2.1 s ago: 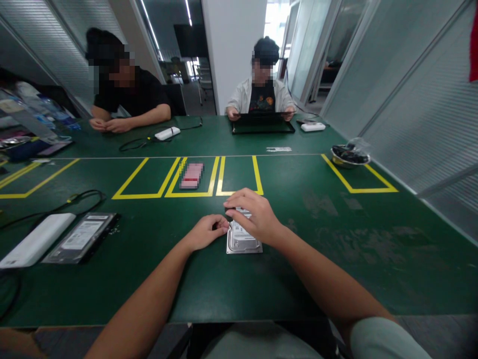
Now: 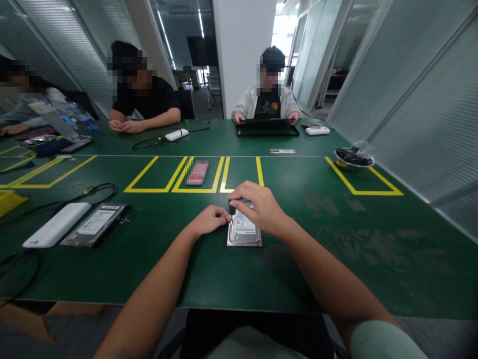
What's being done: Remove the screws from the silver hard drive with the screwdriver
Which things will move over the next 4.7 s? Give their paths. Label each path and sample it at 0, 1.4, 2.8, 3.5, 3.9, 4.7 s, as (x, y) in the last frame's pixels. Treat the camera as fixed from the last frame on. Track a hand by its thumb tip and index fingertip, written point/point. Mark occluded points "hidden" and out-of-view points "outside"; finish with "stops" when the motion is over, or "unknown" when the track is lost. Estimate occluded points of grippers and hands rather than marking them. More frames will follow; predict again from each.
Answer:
yellow and black screwdriver: (232, 210) (231, 208) (241, 196) stops
silver hard drive: (244, 226) (244, 227) (251, 215) stops
left hand: (228, 222)/(227, 224) (229, 219)/(229, 222) (244, 233)/(236, 212) (247, 222)/(239, 210) (245, 215)/(240, 208) (247, 221)/(245, 200)
right hand: (231, 203)/(229, 202) (233, 202)/(227, 202) (240, 189)/(237, 190) (247, 186)/(240, 184) stops

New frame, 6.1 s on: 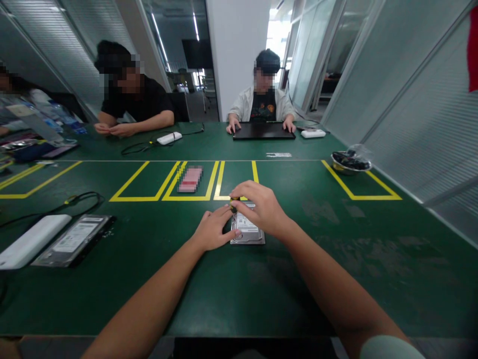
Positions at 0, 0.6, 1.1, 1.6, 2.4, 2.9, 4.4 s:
left hand: (241, 231)/(239, 210) (240, 231)/(238, 214) (241, 230)/(239, 211) (237, 227)/(236, 212) (231, 223)/(230, 223) stops

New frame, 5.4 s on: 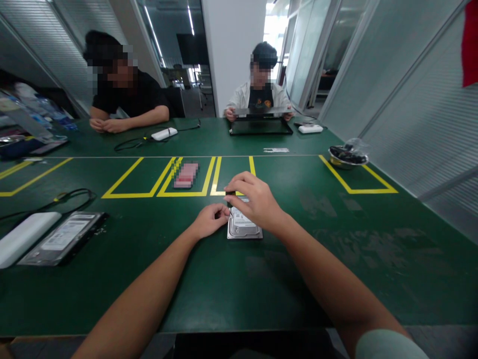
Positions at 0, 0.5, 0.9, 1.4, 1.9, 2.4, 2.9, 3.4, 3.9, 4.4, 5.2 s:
right hand: (227, 197)/(225, 194) (230, 194)/(225, 193) (230, 195)/(225, 195) (230, 196)/(224, 191) (229, 198)/(222, 185) (232, 193)/(220, 185) (231, 193)/(222, 188) stops

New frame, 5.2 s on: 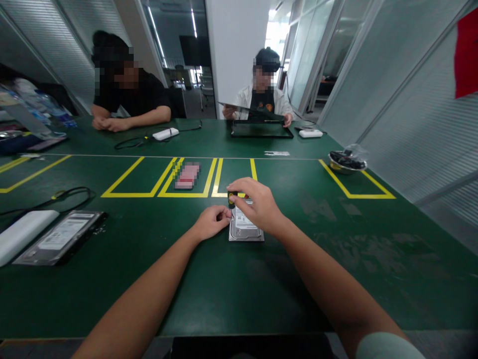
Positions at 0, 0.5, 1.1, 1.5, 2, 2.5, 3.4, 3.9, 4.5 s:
yellow and black screwdriver: (232, 200) (232, 201) (236, 192) (269, 192) (294, 194) (280, 209) (282, 210) (282, 209) (288, 216)
right hand: (233, 197)/(227, 193) (231, 199)/(228, 195) (236, 199)/(228, 186) (266, 201)/(258, 173) (286, 198)/(289, 189) (279, 212)/(281, 211) (279, 222)/(279, 217) (272, 220)/(273, 210) (252, 243)/(253, 217)

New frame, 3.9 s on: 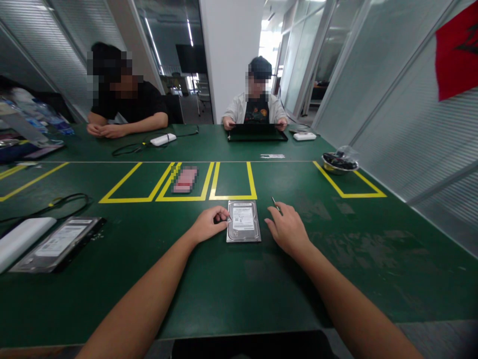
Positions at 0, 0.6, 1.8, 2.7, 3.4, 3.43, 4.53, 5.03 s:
left hand: (226, 224)/(229, 217) (222, 220)/(226, 213) (106, 236)/(102, 235) (105, 232)/(100, 237) (105, 234)/(93, 240) (105, 234)/(93, 239) (105, 235)/(94, 241) (99, 233)/(84, 240)
right hand: (268, 220)/(269, 211) (249, 243)/(250, 218) stops

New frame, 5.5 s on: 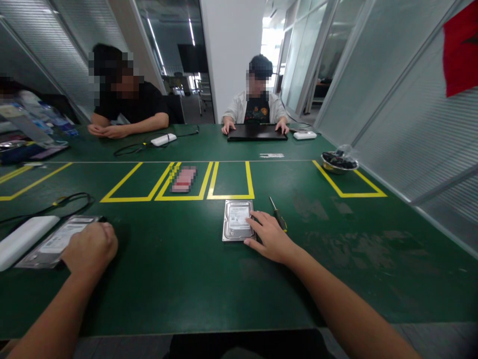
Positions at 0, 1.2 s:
left hand: (112, 225)/(105, 234) (246, 234)/(246, 236)
right hand: (246, 242)/(245, 220) (251, 243)/(257, 231)

